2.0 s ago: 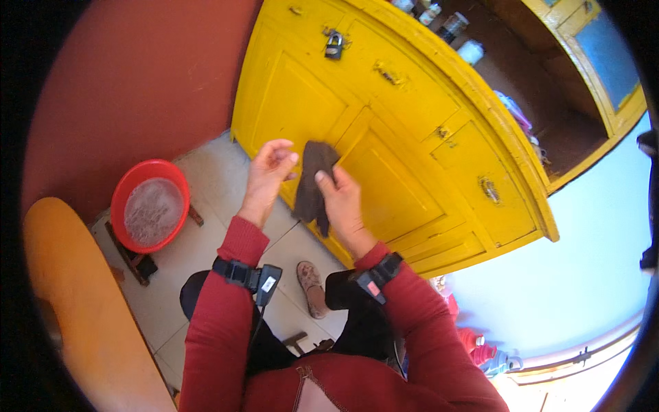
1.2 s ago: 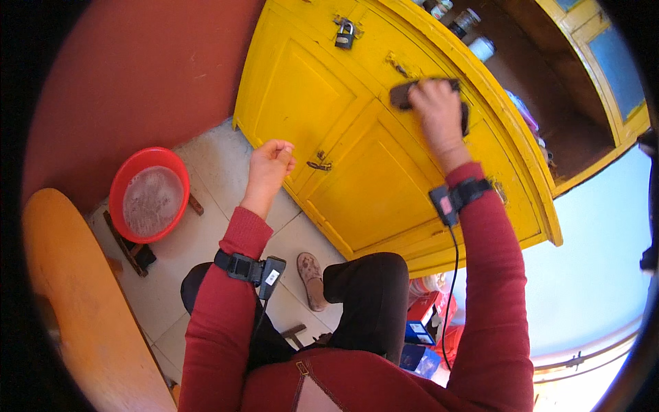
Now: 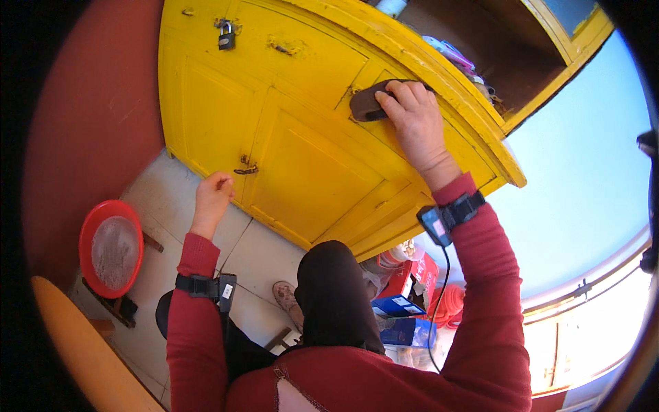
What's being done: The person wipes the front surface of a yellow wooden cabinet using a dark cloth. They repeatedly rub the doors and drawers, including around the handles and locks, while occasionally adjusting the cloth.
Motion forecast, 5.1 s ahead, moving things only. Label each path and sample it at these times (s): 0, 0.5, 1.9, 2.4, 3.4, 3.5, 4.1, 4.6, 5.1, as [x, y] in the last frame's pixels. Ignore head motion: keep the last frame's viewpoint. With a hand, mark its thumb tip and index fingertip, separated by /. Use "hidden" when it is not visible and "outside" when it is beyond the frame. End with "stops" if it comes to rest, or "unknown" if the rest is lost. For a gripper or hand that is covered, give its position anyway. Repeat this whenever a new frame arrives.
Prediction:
dark brown cloth: [379, 101] [410, 168] [331, 1] [386, 93] [458, 153] [435, 132] [428, 207] [369, 168] [397, 224]
left hand: [230, 179]/[232, 181] [233, 182]/[235, 183] [237, 185]/[238, 186] [243, 188]/[242, 187] [246, 196]/[244, 196] [246, 198]/[244, 198] [243, 207]/[240, 204] [240, 209]/[236, 206] [238, 211]/[236, 204]
right hand: [397, 117]/[382, 96] [421, 181]/[415, 161] [343, 14]/outside [398, 105]/[384, 79] [468, 171]/[466, 146] [451, 155]/[445, 129] [437, 219]/[434, 201] [377, 182]/[367, 161] [398, 237]/[389, 221]

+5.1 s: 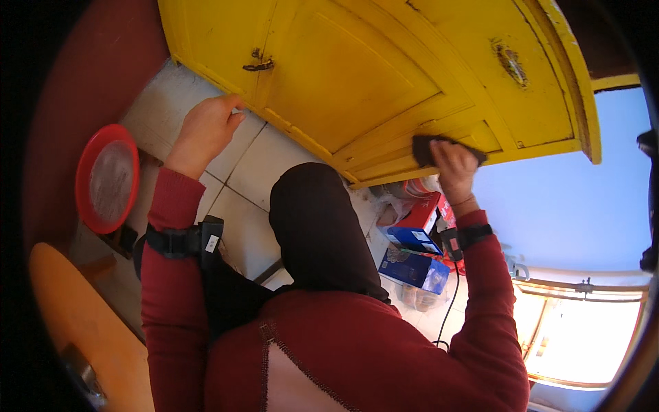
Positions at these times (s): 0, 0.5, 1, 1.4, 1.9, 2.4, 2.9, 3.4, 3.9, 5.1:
dark brown cloth: [438, 150] [364, 162] [262, 83] outside [385, 10] outside outside outside outside outside
left hand: [239, 116]/[238, 107] [245, 125]/[244, 115] [244, 66]/[262, 58] outside [393, 14]/outside outside outside outside outside outside
right hand: [435, 167]/[429, 146] [351, 174]/[350, 170] [265, 134]/[257, 93] [261, 185]/[247, 171] [275, 200]/[266, 195] [259, 189]/[257, 188] [285, 196]/[282, 190] [295, 200]/[288, 193] [301, 200]/[293, 193] [302, 199]/[295, 194]

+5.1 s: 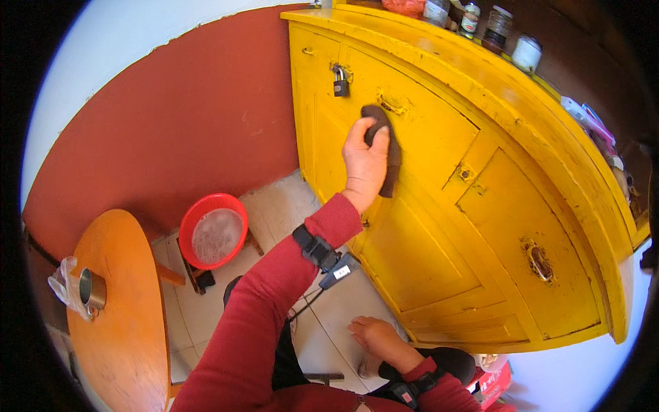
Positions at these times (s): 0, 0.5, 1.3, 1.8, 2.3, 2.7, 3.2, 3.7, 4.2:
dark brown cloth: [384, 142] [432, 131] [440, 157] [397, 139] [367, 145] [360, 153] [359, 259] [357, 256] [377, 238]
left hand: [383, 136]/[375, 132] [439, 134]/[431, 125] [430, 150]/[428, 142] [408, 171]/[400, 147] [374, 168]/[369, 150] [366, 171]/[364, 155] [361, 255]/[358, 245] [363, 262]/[360, 257] [387, 244]/[382, 235]
right hand: [354, 338]/[351, 332] [353, 335]/[352, 329] [356, 331]/[356, 326] [359, 334]/[356, 328] [362, 341]/[358, 333] [363, 342]/[360, 334] [369, 346]/[367, 340] stops

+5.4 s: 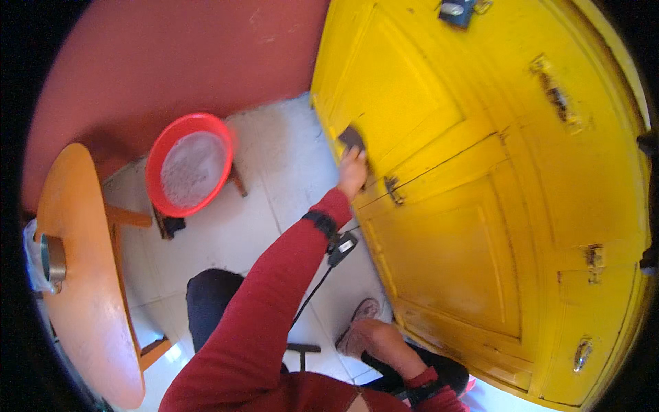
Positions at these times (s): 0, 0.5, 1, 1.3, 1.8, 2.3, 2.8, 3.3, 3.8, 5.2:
dark brown cloth: [353, 142] [457, 96] [481, 118] [476, 185] [532, 322] [614, 206] [558, 92] [513, 93] [481, 102] [548, 359]
left hand: [367, 151]/[364, 147] [468, 123]/[466, 95] [483, 156]/[484, 139] [459, 201]/[481, 174] [526, 333]/[546, 259] [385, 101]/[402, 69] [303, 69]/[316, 49] [310, 86]/[321, 68] [309, 88]/[316, 71] [349, 113]/[357, 103]
right hand: [357, 338]/[354, 328] [356, 336]/[352, 325] [352, 336]/[349, 326] [389, 324]/[389, 309] [511, 313]/[560, 304] [598, 227]/[607, 179] [550, 127]/[538, 79] [500, 144]/[487, 104] [477, 152]/[464, 117] [528, 375]/[538, 356]

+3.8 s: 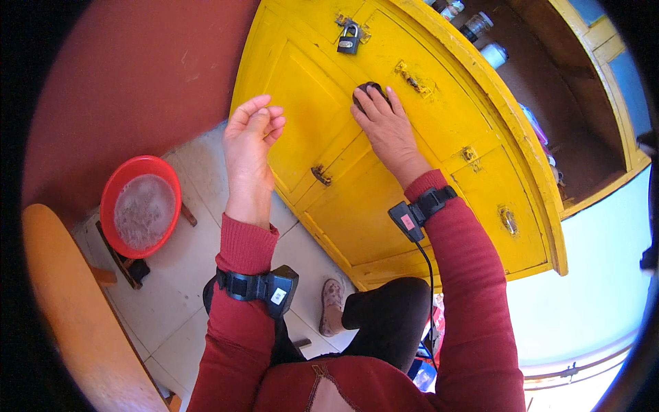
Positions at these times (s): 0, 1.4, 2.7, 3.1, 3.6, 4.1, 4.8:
dark brown cloth: [370, 96] [491, 245] [460, 254] [409, 246] [376, 221] [328, 197] [318, 217]
left hand: [265, 109]/[267, 98] [285, 123]/[288, 116] [282, 119]/[284, 112] [283, 121]/[285, 113] [253, 115]/[256, 106] [256, 123]/[261, 117] [253, 127]/[261, 123]
right hand: [373, 128]/[360, 108] [484, 264]/[480, 245] [456, 275]/[450, 259] [402, 271]/[397, 257] [369, 247]/[364, 231] [321, 219]/[320, 211] [322, 235]/[322, 232]

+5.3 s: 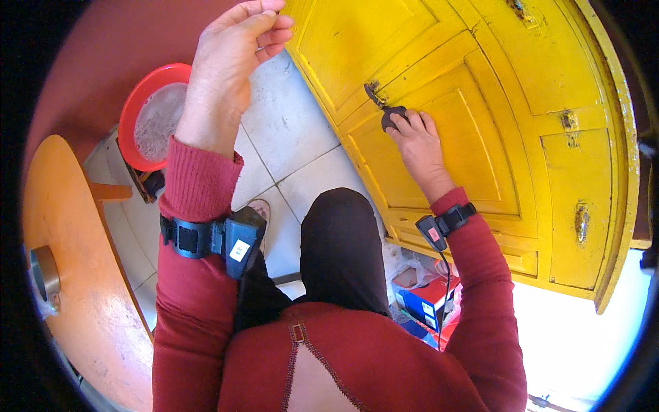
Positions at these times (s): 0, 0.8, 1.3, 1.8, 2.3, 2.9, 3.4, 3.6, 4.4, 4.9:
dark brown cloth: [394, 117] [391, 127] [384, 192] [395, 226] [417, 242] [438, 217] [405, 271] [413, 265] [392, 253] [392, 242]
left hand: [260, 11]/[274, 7] [249, 8]/[262, 2] [252, 9]/[263, 1] [282, 17]/[291, 12] [283, 23]/[295, 18] [278, 20]/[290, 15] [291, 22]/[303, 20] [293, 27]/[304, 26] [313, 33]/[325, 36] [315, 36]/[327, 40]
right hand: [397, 139]/[392, 127] [392, 149]/[388, 138] [381, 208]/[381, 200] [389, 241]/[390, 236] [418, 261]/[416, 248] [434, 243]/[429, 225] [405, 273]/[410, 262] [412, 261]/[411, 256] [392, 246]/[386, 246] [379, 247]/[385, 238]

